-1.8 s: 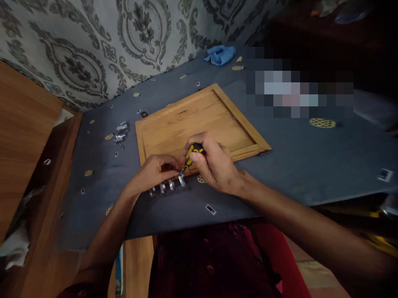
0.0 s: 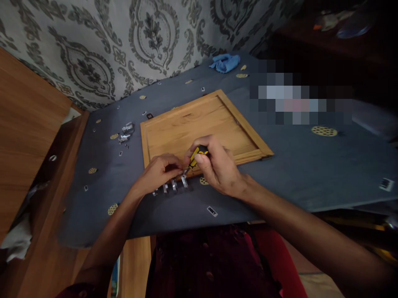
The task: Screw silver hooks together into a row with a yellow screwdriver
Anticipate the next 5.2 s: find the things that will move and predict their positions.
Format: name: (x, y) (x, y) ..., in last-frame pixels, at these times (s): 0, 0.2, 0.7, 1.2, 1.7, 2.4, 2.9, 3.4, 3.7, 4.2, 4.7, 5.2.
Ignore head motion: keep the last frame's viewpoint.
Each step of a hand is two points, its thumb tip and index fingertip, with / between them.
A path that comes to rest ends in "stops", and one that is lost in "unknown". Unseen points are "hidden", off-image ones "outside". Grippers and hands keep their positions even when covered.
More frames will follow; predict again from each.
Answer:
yellow and black screwdriver: (195, 158) (194, 158) (193, 159) (193, 159) (191, 161) (192, 160) (182, 149) (185, 152) (184, 153) (179, 155) (164, 157) (170, 156)
left hand: (183, 169)/(184, 172) (183, 170)/(184, 171) (180, 169)/(180, 168) (188, 188)/(181, 164) (187, 188)/(179, 163) (188, 188)/(179, 167) stops
right hand: (192, 155)/(188, 152) (192, 155)/(189, 152) (192, 155)/(189, 153) (192, 156)/(189, 153) (192, 157)/(189, 155) (192, 159)/(189, 157) (183, 136)/(180, 138) (191, 140)/(187, 141) (190, 139)/(187, 141) (179, 146)/(178, 143) (157, 152)/(160, 150) (169, 149)/(164, 144)

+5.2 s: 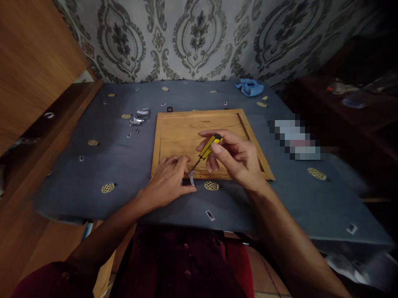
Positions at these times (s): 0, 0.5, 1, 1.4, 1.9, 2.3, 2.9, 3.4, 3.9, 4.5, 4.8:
right hand: (211, 144)/(199, 139) (205, 151)/(207, 146) (203, 154)/(210, 151) (210, 149)/(218, 148) (204, 150)/(212, 148) (199, 158)/(213, 150) (196, 163)/(207, 157) (198, 157)/(198, 154) (194, 159)/(203, 158) (199, 157)/(202, 153) (200, 153)/(213, 150)

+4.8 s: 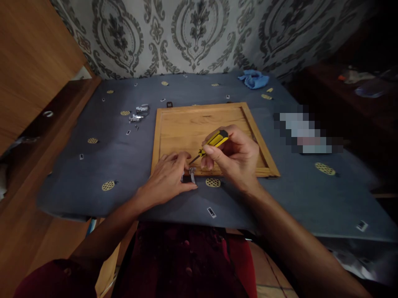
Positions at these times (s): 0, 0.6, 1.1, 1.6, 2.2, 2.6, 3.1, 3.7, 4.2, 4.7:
right hand: (199, 149)/(214, 146) (196, 150)/(211, 149) (197, 157)/(204, 154) (204, 141)/(218, 144) (196, 149)/(211, 148) (192, 159)/(208, 156) (195, 158)/(205, 158) (199, 147)/(218, 150) (196, 153)/(206, 149) (196, 155)/(206, 154)

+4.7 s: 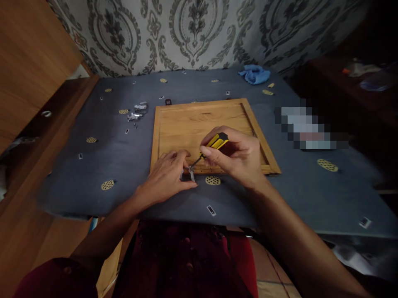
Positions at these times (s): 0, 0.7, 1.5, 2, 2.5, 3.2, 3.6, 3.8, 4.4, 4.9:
yellow and black screwdriver: (208, 149) (204, 149) (208, 146) (206, 147) (202, 148) (209, 145) (204, 147) (201, 149) (214, 143) (207, 146)
right hand: (194, 152)/(205, 152) (199, 151)/(198, 149) (196, 142)/(212, 146) (194, 146)/(211, 147) (195, 152)/(200, 149) (196, 143)/(213, 148) (191, 150)/(206, 149) (194, 152)/(196, 147) (200, 139)/(220, 142) (193, 145)/(213, 146)

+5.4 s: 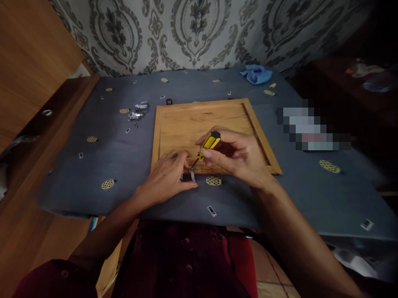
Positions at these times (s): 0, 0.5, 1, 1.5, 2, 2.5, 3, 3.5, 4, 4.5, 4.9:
right hand: (196, 154)/(200, 153) (194, 149)/(210, 151) (194, 147)/(211, 149) (195, 154)/(198, 145) (189, 152)/(210, 150) (195, 145)/(216, 145) (197, 150)/(199, 141) (191, 153)/(212, 150) (196, 146)/(216, 148) (195, 151)/(204, 147) (193, 152)/(209, 149)

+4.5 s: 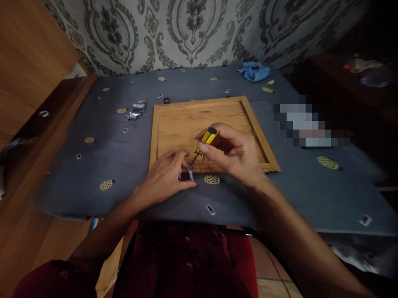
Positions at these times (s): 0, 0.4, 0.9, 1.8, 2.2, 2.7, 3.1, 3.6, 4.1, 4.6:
right hand: (192, 150)/(201, 146) (189, 151)/(206, 147) (192, 143)/(199, 140) (190, 147)/(206, 149) (192, 156)/(196, 148) (193, 151)/(195, 139) (194, 150)/(210, 144) (192, 149)/(209, 144) (195, 150)/(197, 141) (194, 152)/(196, 140)

